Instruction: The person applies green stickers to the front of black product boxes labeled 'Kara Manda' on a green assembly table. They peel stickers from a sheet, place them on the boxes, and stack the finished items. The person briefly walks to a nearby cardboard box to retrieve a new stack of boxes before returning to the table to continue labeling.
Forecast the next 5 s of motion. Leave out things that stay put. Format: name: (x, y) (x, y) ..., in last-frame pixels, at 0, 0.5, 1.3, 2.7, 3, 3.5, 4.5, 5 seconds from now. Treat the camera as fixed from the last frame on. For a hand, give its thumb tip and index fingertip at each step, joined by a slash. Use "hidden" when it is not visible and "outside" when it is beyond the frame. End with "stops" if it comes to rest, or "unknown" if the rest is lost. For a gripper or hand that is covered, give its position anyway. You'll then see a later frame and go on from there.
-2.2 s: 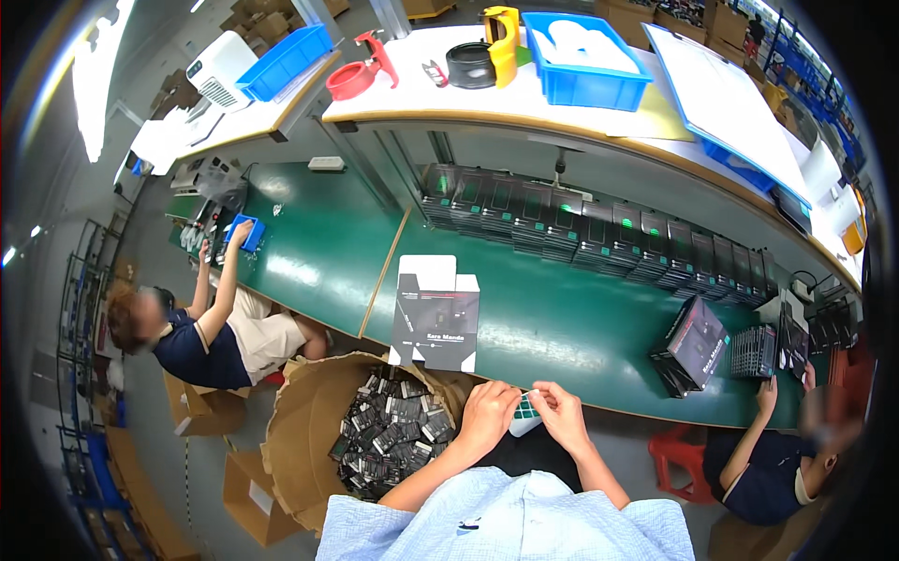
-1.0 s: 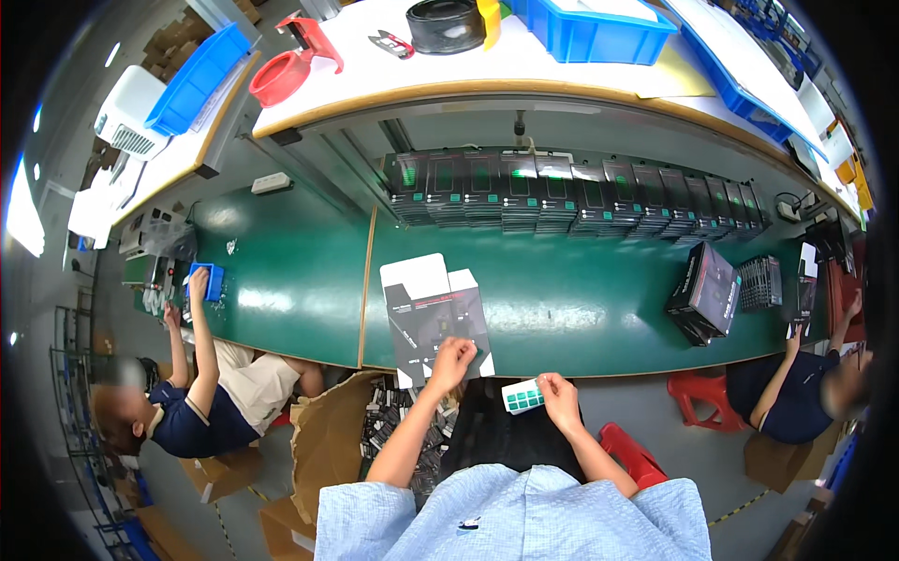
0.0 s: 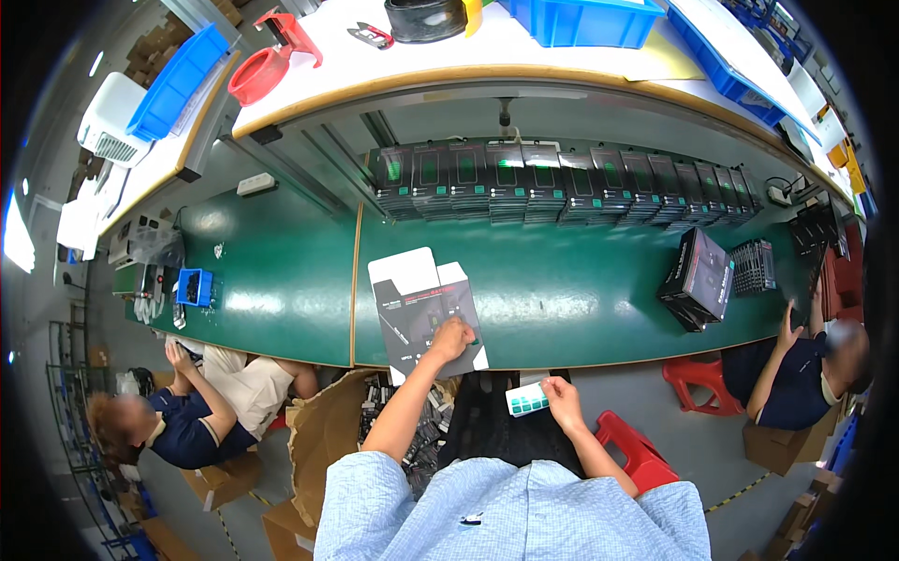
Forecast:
white strip of green stickers: (527, 400) (528, 399) (527, 403) (669, 409) (679, 426) (682, 404) (696, 440) (735, 468)
flat black Kara Manda box: (427, 316) (427, 316) (427, 316) (597, 402) (597, 428) (592, 311) (666, 332) (777, 261)
left hand: (469, 338)/(468, 338) (469, 339)/(468, 339) (476, 344)/(468, 339) (591, 399)/(598, 389) (588, 416)/(595, 410) (603, 363)/(616, 342) (704, 310)/(695, 298) (775, 265)/(765, 261)
right hand: (543, 383)/(542, 385) (545, 383)/(543, 384) (540, 386)/(538, 386) (595, 428)/(598, 409) (616, 456)/(601, 449) (687, 414)/(692, 406) (710, 409)/(711, 402) (747, 463)/(746, 462)

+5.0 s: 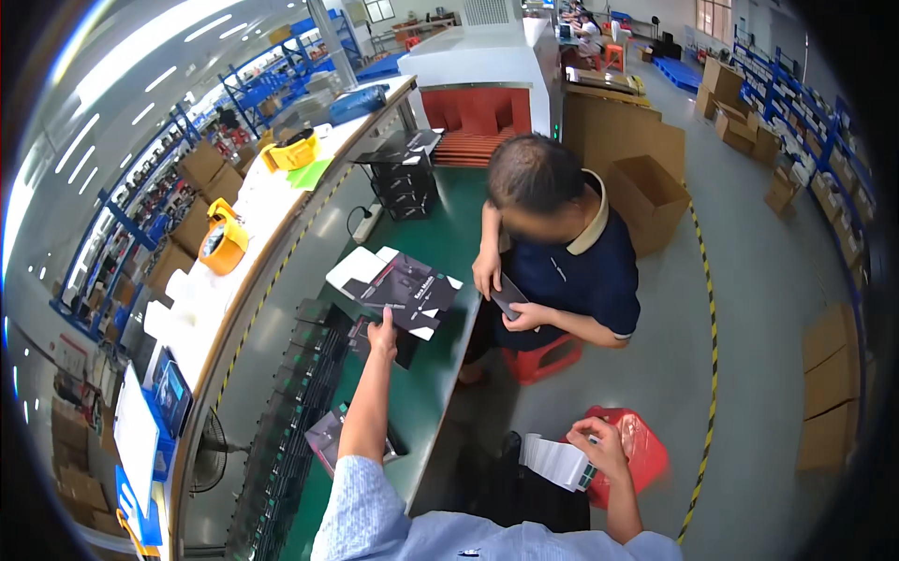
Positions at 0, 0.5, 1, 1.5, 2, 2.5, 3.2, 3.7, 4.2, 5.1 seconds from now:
white strip of green stickers: (556, 463) (375, 469) (153, 436) (179, 436) (186, 479) (212, 527) (222, 494) (245, 526) (226, 539) (238, 559)
flat black Kara Manda box: (398, 290) (390, 311) stops
left hand: (386, 311)/(385, 318) (423, 498)/(392, 434) (90, 439)/(86, 427) (135, 443)/(108, 424) (123, 439)/(107, 425) (132, 447)/(124, 434) (124, 419)/(130, 426) (133, 440)/(120, 429) (137, 490)/(115, 474) outside/(173, 556)
right hand: (565, 438)/(570, 432) (311, 384)/(311, 410) (117, 350)/(129, 340) (171, 400)/(179, 369) (174, 485)/(169, 469) (184, 521)/(185, 510) (176, 486)/(183, 491) (221, 529)/(223, 503) (191, 504)/(195, 500) (225, 539)/(215, 530)

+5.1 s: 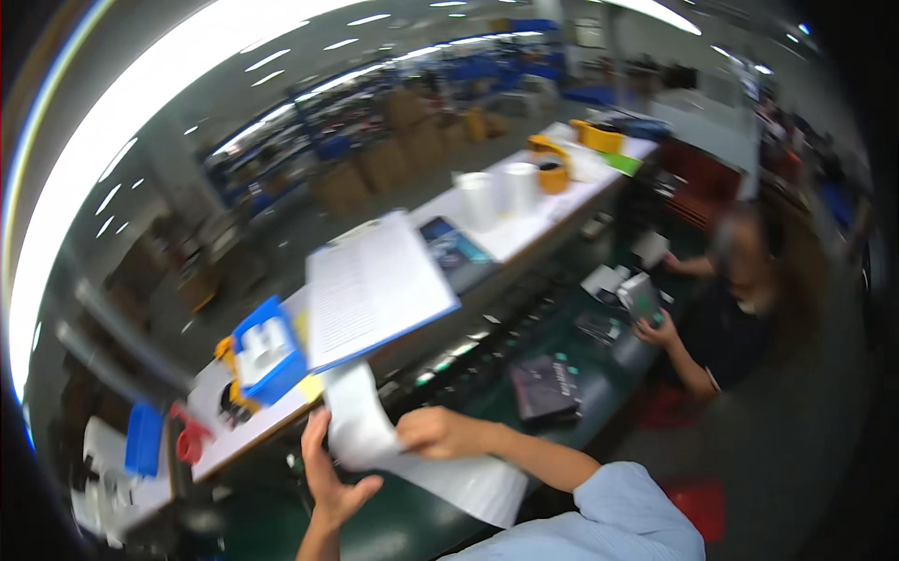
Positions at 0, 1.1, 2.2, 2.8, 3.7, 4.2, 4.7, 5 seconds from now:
white strip of green stickers: (407, 463) (806, 404) hidden hidden hidden outside outside outside
left hand: (380, 476)/(328, 433) (796, 370)/(793, 376) unknown
right hand: (407, 435)/(399, 420) (812, 419)/(817, 415) unknown

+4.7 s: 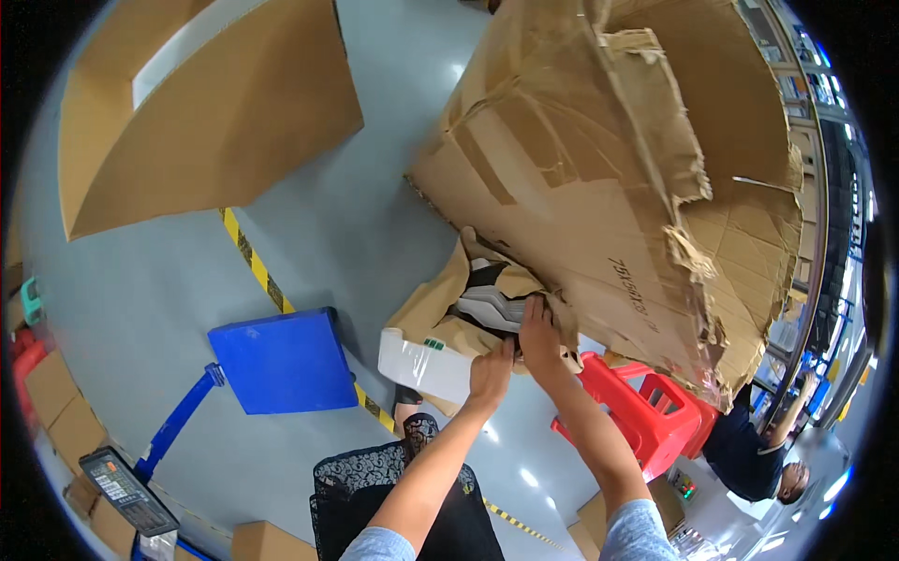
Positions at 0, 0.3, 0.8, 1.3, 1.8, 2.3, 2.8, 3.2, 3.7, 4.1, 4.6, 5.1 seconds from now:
white strip of green stickers: (426, 367) (428, 380) (431, 410) (428, 435) (425, 449) outside outside outside (829, 416) (845, 340) (795, 306) (856, 287)
stack of flat black boxes: (492, 302) (483, 300) (468, 322) (462, 355) (475, 432) outside outside (782, 530) (841, 390) (859, 304) (822, 218) hidden
brown paper wrapping bag: (464, 325) (456, 323) (458, 330) (454, 365) (530, 434) (530, 434) (530, 434) hidden hidden hidden hidden hidden
left hand: (505, 362)/(507, 344) (509, 365)/(508, 361) (508, 394)/(502, 394) (498, 434)/(495, 433) (500, 448)/(490, 423) (401, 554)/(382, 518) outside (740, 543)/(737, 525) (829, 396)/(817, 378) (846, 318)/(837, 312) (804, 271)/(792, 261) (863, 245)/(856, 249)
right hand: (526, 330)/(535, 297) (507, 317)/(528, 278) (505, 334)/(514, 292) (499, 387)/(506, 365) (538, 414)/(559, 377) outside outside/(672, 552) (747, 510)/(748, 494) (801, 392)/(796, 377) (835, 303)/(828, 288) (816, 241)/(797, 236) (855, 294)/(852, 282)

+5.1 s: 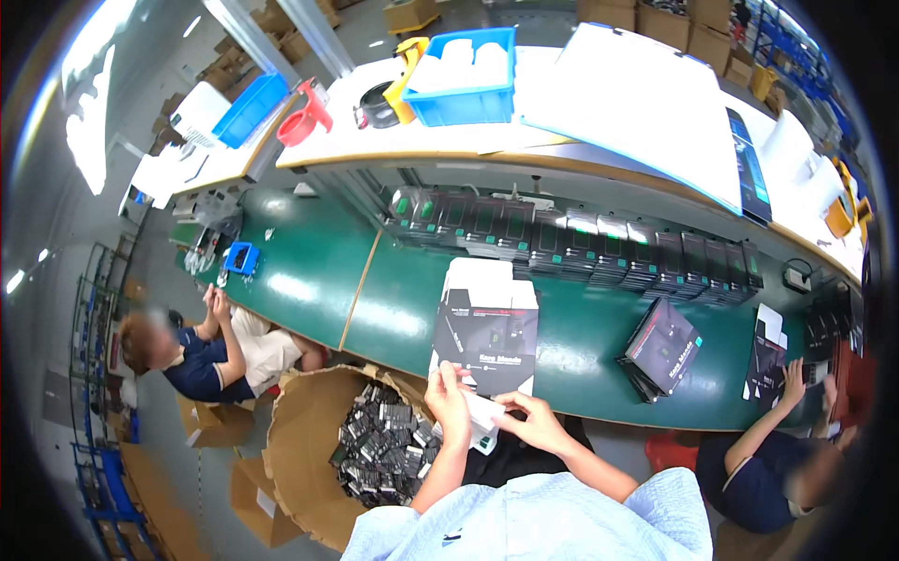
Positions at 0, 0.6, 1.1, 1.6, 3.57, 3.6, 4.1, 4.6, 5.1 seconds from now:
white strip of green stickers: (482, 418) (449, 355) (383, 309) (407, 311) (553, 455) (552, 455) (545, 458) (550, 459) (679, 452)
left hand: (448, 365)/(463, 368) (427, 345)/(428, 330) (376, 292)/(374, 288) (392, 306)/(390, 297) (531, 481)/(531, 455) (531, 481)/(531, 456) (525, 482)/(525, 459) (532, 473)/(535, 462) (608, 416)/(584, 399)
right hand: (499, 417)/(497, 400) (551, 370)/(559, 365) (542, 385)/(547, 381) (540, 403)/(548, 392) (574, 459)/(568, 466) (573, 459)/(568, 466) (565, 462)/(560, 469) (564, 463)/(559, 468) (707, 441)/(701, 423)

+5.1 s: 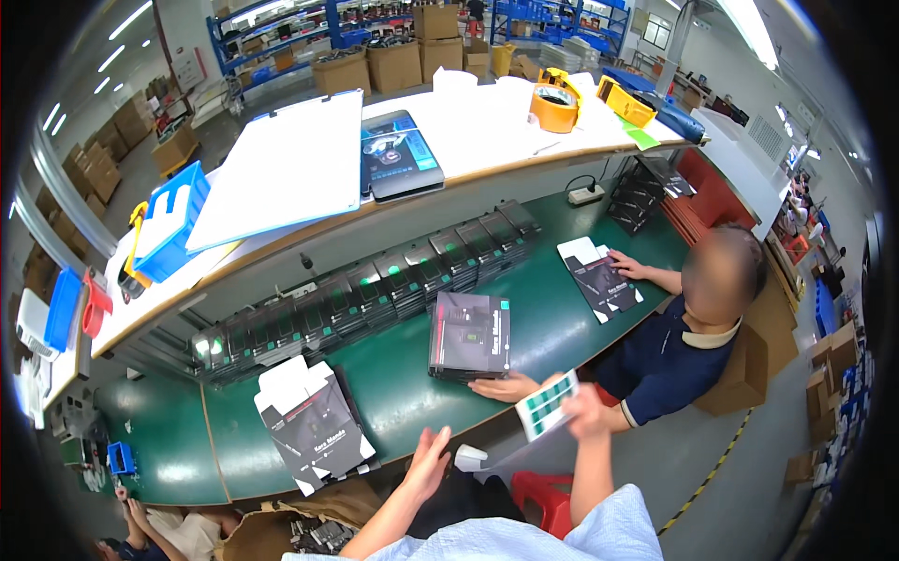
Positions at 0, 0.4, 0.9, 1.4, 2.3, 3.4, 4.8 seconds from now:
white strip of green stickers: (545, 408) (521, 368) (509, 371) (507, 391) (255, 479) (230, 490) (239, 498)
stack of assembled black boxes: (471, 337) (458, 341) (452, 359) (447, 372) (202, 464) (185, 454) (193, 442)
left hand: (444, 427)/(427, 426) (457, 360)/(432, 358) (395, 359)/(416, 368) (416, 376)/(439, 378) (188, 470)/(203, 467) (167, 452)/(177, 450) (164, 435)/(183, 441)
right hand: (564, 381)/(547, 372) (512, 308)/(495, 314) (507, 335)/(492, 340) (497, 353)/(483, 357) (235, 440)/(223, 445) (227, 482)/(227, 481) (239, 493)/(237, 495)

